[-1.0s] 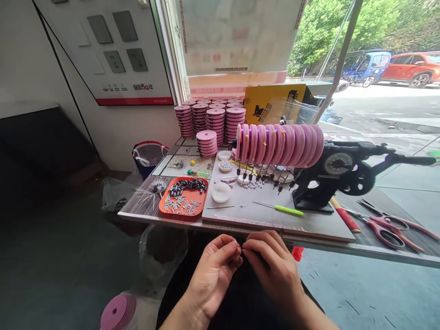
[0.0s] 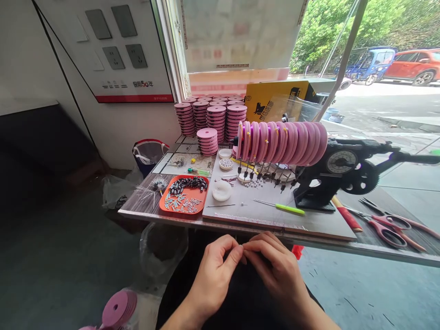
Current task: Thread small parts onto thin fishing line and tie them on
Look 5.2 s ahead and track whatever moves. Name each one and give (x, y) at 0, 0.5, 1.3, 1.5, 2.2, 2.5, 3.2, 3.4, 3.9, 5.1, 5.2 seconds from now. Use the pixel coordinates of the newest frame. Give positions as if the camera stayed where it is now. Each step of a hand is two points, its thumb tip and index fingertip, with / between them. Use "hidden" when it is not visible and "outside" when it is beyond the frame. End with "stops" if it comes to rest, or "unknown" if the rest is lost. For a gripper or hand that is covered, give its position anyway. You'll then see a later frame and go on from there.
thin fishing line: (243, 247) (240, 249) (226, 236) (225, 235) (233, 238) (232, 242) (231, 243) (230, 241) (223, 226) (225, 219) (225, 219)
small metal tackle part: hidden hidden hidden hidden (220, 228) (226, 243) (229, 246) (229, 242) hidden hidden hidden
left hand: (244, 244)/(242, 267) (229, 241)/(234, 256) (193, 209)/(200, 211) (196, 202)/(200, 205) (221, 225)/(216, 227) (226, 242)/(215, 241) (224, 249)/(228, 248) (224, 249)/(230, 247) (219, 225)/(221, 234) (220, 249)/(220, 217) (221, 249)/(220, 216)
right hand: (249, 249)/(246, 259) (251, 246)/(248, 255) (232, 241)/(228, 245) (232, 239)/(228, 244) (242, 241)/(238, 246) (239, 244)/(236, 252) (236, 245)/(233, 251) (235, 242)/(233, 250) (231, 225)/(228, 232) (228, 213)/(228, 225) (228, 213)/(228, 225)

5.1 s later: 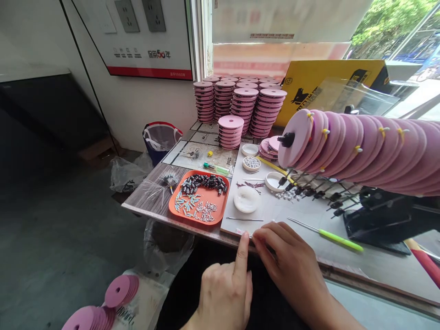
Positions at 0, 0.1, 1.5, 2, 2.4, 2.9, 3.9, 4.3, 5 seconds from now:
thin fishing line: (251, 237) (251, 237) (279, 237) (324, 270) (325, 269) (322, 266) (332, 274) (328, 277) (314, 274)
left hand: (240, 271)/(245, 234) (240, 272)/(245, 233) (238, 259)/(246, 227) (322, 273)/(315, 265) (328, 273)/(318, 270) (328, 265)/(316, 270) (356, 283)/(333, 296) (339, 282)/(321, 296) (323, 277)/(310, 297)
right hand: (259, 234)/(255, 247) (259, 234)/(255, 246) (329, 250)/(327, 265) (336, 278)/(337, 293) (331, 273)/(327, 286) (342, 270)/(322, 281) (335, 269)/(337, 291) (341, 276)/(327, 273) (328, 276)/(316, 284)

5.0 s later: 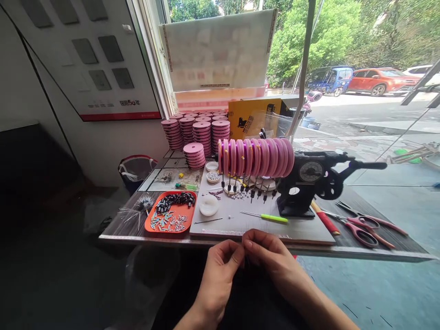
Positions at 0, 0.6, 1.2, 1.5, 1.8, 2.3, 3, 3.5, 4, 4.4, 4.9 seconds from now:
left hand: (247, 244)/(245, 262) (246, 239)/(243, 257) (244, 243)/(243, 259) (246, 240)/(244, 258) (246, 241)/(247, 258) (241, 244)/(243, 253) (242, 248)/(246, 256) (243, 248)/(246, 261) (245, 248)/(246, 264) (243, 247)/(246, 259) (246, 250)/(249, 261)
right hand: (244, 240)/(247, 251) (251, 241)/(240, 237) (244, 238)/(249, 250) (244, 236)/(249, 250) (244, 236)/(249, 250) (251, 240)/(251, 247) (241, 240)/(241, 254) (241, 245)/(240, 253) (244, 243)/(245, 253) (245, 242)/(239, 247) (244, 244)/(243, 251)

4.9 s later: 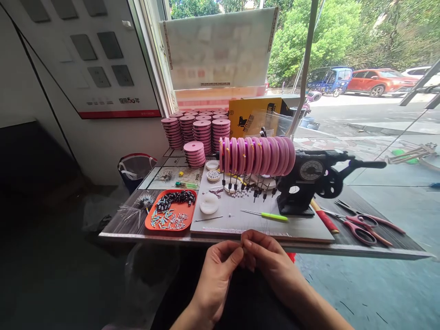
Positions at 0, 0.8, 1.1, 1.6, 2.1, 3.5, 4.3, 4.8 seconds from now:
thin fishing line: (243, 244) (261, 246) (252, 256) (254, 256) (254, 259) (263, 245) (245, 230) (277, 245)
left hand: (247, 247)/(250, 258) (247, 255)/(244, 252) (246, 255)/(244, 253) (253, 254)/(251, 254) (257, 256)/(255, 257) (259, 251)/(259, 258) (248, 243)/(258, 250) (276, 252)/(273, 250)
right hand: (244, 241)/(244, 248) (279, 229)/(278, 234) (257, 255)/(261, 262) (254, 259)/(261, 270) (258, 276)/(252, 277) (272, 257)/(264, 258) (241, 219)/(247, 227) (285, 268)/(274, 267)

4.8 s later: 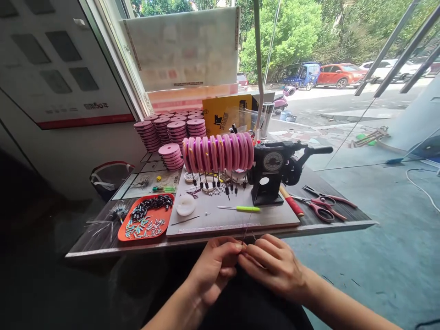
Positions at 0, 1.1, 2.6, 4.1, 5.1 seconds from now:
thin fishing line: (244, 240) (224, 228) (228, 239) (218, 230) (206, 222)
left hand: (242, 247)/(240, 246) (225, 238)/(235, 242) (229, 239)/(227, 243) (219, 234)/(217, 235) (208, 233)/(217, 233)
right hand: (250, 262)/(242, 262) (220, 218)/(220, 223) (233, 258)/(229, 259) (217, 230)/(215, 237) (199, 217)/(203, 223)

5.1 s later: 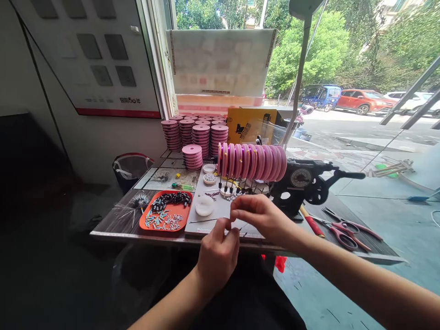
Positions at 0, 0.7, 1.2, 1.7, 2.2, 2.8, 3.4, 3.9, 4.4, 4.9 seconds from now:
thin fishing line: (232, 222) (245, 238) (230, 226) (244, 238) (230, 227) (239, 241) (226, 225) (239, 232) (264, 250) (268, 255)
left hand: (231, 233)/(239, 235) (244, 240)/(240, 244) (238, 240)/(245, 245) (245, 242)/(242, 245) (238, 238)/(244, 243) (243, 243)/(240, 246) (230, 234)/(237, 240) (243, 245)/(248, 252) (262, 258)/(259, 255) (266, 260)/(265, 265)
right hand: (229, 215)/(233, 222) (242, 258)/(239, 265) (222, 220)/(225, 224) (240, 261)/(239, 274) (225, 224)/(226, 225) (234, 262)/(237, 277) (223, 220)/(226, 221) (235, 227)/(234, 227) (270, 272)/(258, 271) (270, 275)/(275, 288)

